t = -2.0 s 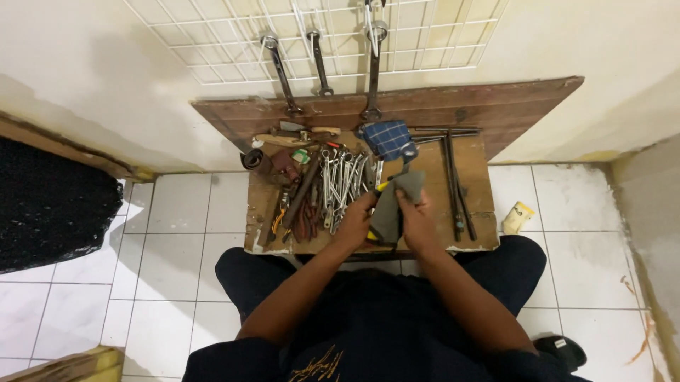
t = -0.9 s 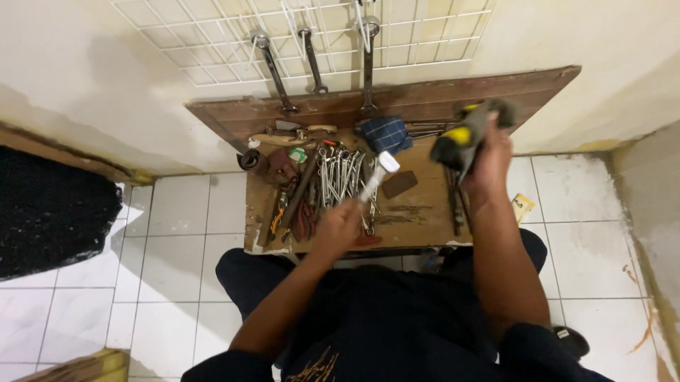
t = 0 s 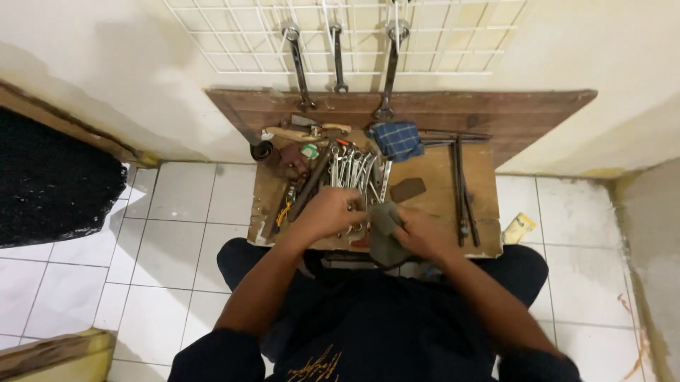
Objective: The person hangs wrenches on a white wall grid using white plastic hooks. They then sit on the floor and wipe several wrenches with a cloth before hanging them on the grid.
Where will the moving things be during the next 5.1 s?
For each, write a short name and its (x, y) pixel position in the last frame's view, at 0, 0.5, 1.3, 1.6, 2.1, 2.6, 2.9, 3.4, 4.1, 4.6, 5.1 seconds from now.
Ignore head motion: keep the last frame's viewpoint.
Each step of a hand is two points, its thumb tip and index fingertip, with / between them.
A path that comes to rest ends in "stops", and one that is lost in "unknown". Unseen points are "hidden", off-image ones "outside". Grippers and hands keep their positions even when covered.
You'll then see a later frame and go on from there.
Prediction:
grey and yellow cloth: (387, 233) (366, 227) (442, 155) (394, 187) (388, 200) (390, 183) (374, 200) (378, 197) (384, 210) (375, 218) (383, 199)
silver combination wrench: (359, 208) (356, 182) (369, 182) (377, 180) (389, 179) (390, 172) (390, 169) (394, 155) (347, 179) (360, 162) hidden
left hand: (367, 217)/(359, 215) (353, 168)/(360, 172) (367, 192)/(371, 196) (376, 202)/(380, 198) (364, 191)/(366, 195) (382, 228)/(373, 203) (353, 205)/(356, 197) (360, 195)/(366, 209) (333, 173)/(323, 180) (369, 179)/(368, 188) (365, 200)/(369, 192)
right hand: (383, 226)/(396, 223) (377, 215)/(374, 214) (477, 105)/(449, 114) (388, 163)/(389, 158) (386, 170)/(382, 171) (392, 153)/(387, 158) (370, 183)/(373, 173) (376, 173)/(379, 172) (379, 191)/(375, 184) (381, 198)/(371, 190) (379, 168)/(378, 158)

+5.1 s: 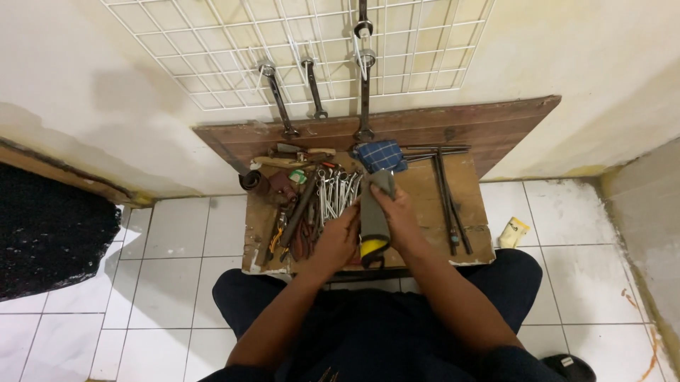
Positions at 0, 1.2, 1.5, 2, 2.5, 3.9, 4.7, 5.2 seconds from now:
grey and yellow cloth: (375, 218) (363, 236) (379, 249) (392, 262) (391, 262) (393, 261) (359, 64) (357, 50)
silver combination wrench: hidden (354, 165) (331, 137) (325, 115) (316, 42) outside outside outside
left hand: (358, 219)/(361, 211) (352, 168)/(362, 166) (331, 142)/(342, 143) (329, 122)/(323, 114) (328, 52)/(318, 39) outside outside outside
right hand: (369, 188)/(368, 180) (363, 212)/(362, 204) (376, 224)/(379, 211) (391, 241)/(393, 234) (393, 242)/(393, 240) (396, 241)/(397, 244) (361, 15)/outside outside

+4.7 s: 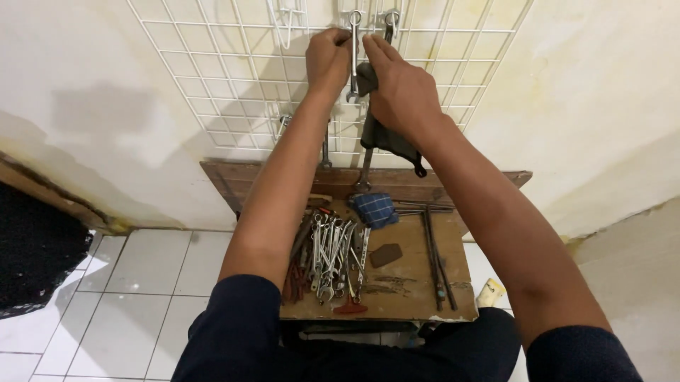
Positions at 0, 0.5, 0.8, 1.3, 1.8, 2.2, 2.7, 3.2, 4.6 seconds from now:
grey and yellow cloth: (382, 129) (376, 117) (374, 119) (382, 146) (435, 290) (429, 342) (427, 343) (424, 328) (405, 247)
silver combination wrench: (354, 58) (351, 54) (350, 56) (360, 63) hidden hidden hidden hidden (399, 122)
left hand: (351, 41)/(352, 39) (346, 40)/(355, 37) (348, 40)/(353, 48) (347, 55)/(348, 60) (337, 232)/(338, 226) (313, 284)/(308, 283) (320, 279)/(314, 279) (320, 283)/(318, 287) (363, 282)/(370, 283)
right hand: (389, 92)/(371, 37) (375, 78)/(368, 20) (371, 83)/(368, 22) (384, 108)/(373, 62) (435, 270)/(438, 256) (432, 324)/(433, 313) (432, 323)/(434, 315) (451, 297)/(452, 308) (426, 211)/(408, 214)

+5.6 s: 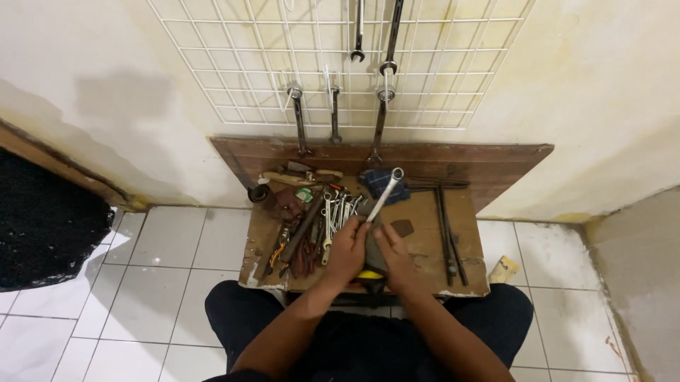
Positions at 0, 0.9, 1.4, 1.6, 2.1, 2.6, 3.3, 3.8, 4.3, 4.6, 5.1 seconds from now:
grey and yellow cloth: (374, 253) (382, 239) (403, 236) (394, 248) (400, 252) (451, 211) (402, 254) (377, 223) (395, 222) (408, 208) (394, 209)
long silver combination wrench: (380, 204) (386, 207) (398, 208) (402, 208) (411, 214) (397, 222) (395, 217) (383, 209) (372, 201) (372, 208) (373, 219)
left hand: (366, 224)/(373, 229) (366, 239)/(373, 226) (386, 274)/(381, 234) (398, 264)/(393, 227) (386, 266)/(390, 230) (385, 245)/(391, 251) (375, 241)/(372, 254) (385, 267)/(373, 260) (366, 234)/(366, 230) (374, 263)/(371, 258) (364, 253)/(361, 236)
right hand: (374, 231)/(372, 222) (379, 212)/(381, 221) (402, 208)/(400, 228) (402, 218)/(395, 217) (399, 221)/(399, 214) (394, 215)/(398, 210) (411, 215)/(395, 216) (389, 203)/(389, 194) (412, 189)/(398, 201) (415, 180)/(400, 186) (393, 181)/(375, 190)

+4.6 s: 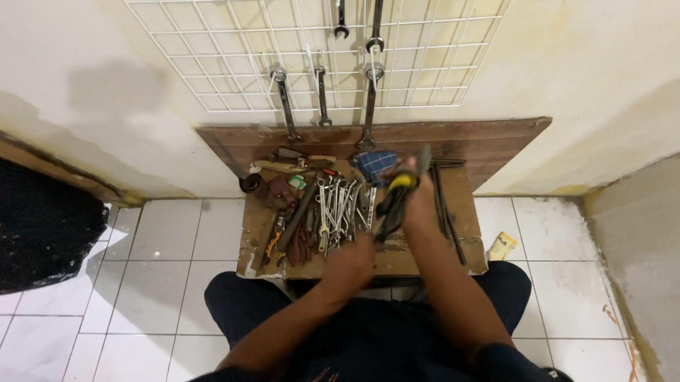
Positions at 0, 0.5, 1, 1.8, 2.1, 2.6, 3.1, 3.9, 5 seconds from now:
grey and yellow cloth: (399, 194) (384, 196) (367, 219) (362, 218) (375, 199) (373, 199) (373, 209) (375, 188) (421, 174)
long silver combination wrench: (365, 196) (366, 207) (371, 182) (375, 187) (379, 184) (385, 178) (391, 172) (366, 217) (371, 216)
left hand: (369, 250)/(365, 245) (358, 241)/(355, 224) (354, 222)/(350, 202) (366, 251)/(359, 239) (369, 239)/(366, 229) (365, 229)/(367, 226) (373, 230)/(367, 217) (368, 240)/(373, 236) (354, 233)/(346, 248)
right hand: (406, 166)/(391, 172) (383, 167)/(366, 177) (374, 194)/(376, 182) (366, 188)/(368, 196) (393, 168)/(379, 179) (387, 172)/(376, 175) (383, 189)/(379, 187) (384, 163)/(375, 170) (432, 160)/(429, 155)

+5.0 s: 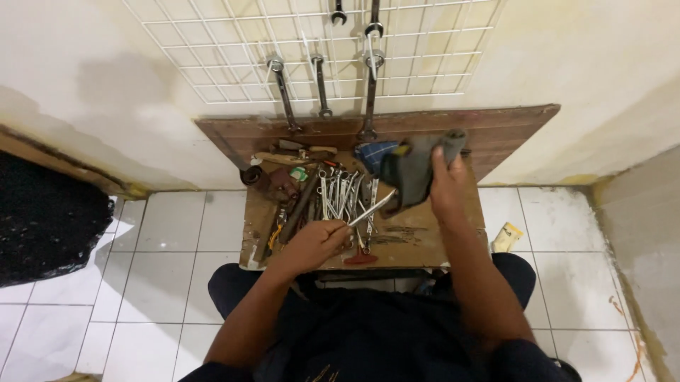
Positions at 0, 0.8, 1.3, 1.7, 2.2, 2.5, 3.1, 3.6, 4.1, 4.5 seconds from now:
grey and yellow cloth: (419, 168) (368, 222) (381, 198) (379, 199) (366, 193) (366, 185) (371, 195) (417, 167) (365, 210) (369, 210)
long silver combination wrench: (367, 213) (359, 191) (351, 180) (379, 192) (370, 191) (369, 189) (368, 203) (363, 205) (372, 184) (371, 192)
left hand: (349, 231)/(342, 246) (361, 202)/(355, 192) (347, 189)/(352, 189) (368, 208)/(373, 220) (365, 210)/(361, 225) (364, 216)/(361, 231) (365, 230)/(361, 241) (351, 229)/(350, 240) (360, 211)/(355, 220) (365, 214)/(362, 224)
right hand: (429, 153)/(427, 147) (363, 215)/(360, 207) (400, 180)/(402, 182) (391, 184)/(385, 184) (380, 173)/(375, 177) (385, 157)/(378, 162) (384, 160)/(377, 178) (435, 136)/(425, 147) (367, 196)/(363, 197) (365, 195)/(366, 194)

